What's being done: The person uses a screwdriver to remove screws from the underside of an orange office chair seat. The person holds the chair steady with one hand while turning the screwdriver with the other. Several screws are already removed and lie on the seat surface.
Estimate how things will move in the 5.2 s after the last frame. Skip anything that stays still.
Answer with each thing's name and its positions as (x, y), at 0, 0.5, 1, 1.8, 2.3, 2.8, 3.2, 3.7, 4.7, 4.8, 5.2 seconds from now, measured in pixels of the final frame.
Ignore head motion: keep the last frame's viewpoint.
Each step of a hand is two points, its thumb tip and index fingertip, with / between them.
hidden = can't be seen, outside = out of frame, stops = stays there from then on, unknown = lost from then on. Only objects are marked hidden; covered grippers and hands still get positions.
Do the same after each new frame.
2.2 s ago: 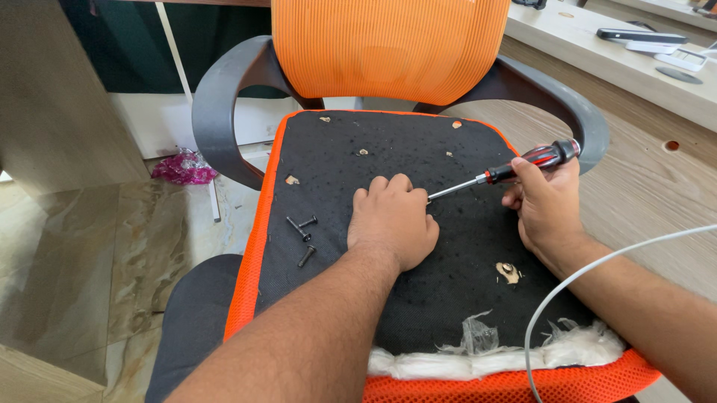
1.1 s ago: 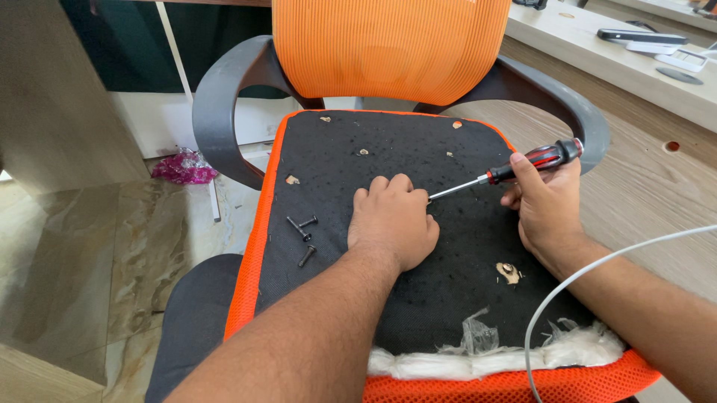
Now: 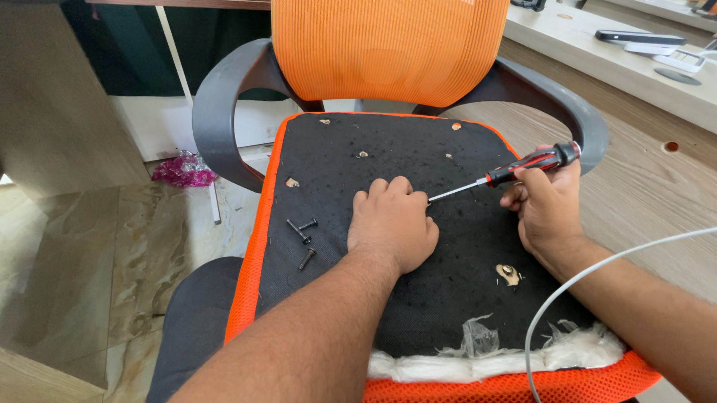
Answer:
right hand: (523, 173)/(544, 149) (523, 165)/(545, 150) (525, 170)/(544, 149) (525, 170)/(542, 151) (517, 163)/(540, 156) (525, 170)/(543, 152) (517, 163)/(540, 157) (521, 162)/(539, 154) (518, 161)/(532, 157) (516, 161)/(531, 157) (523, 162)/(541, 156)

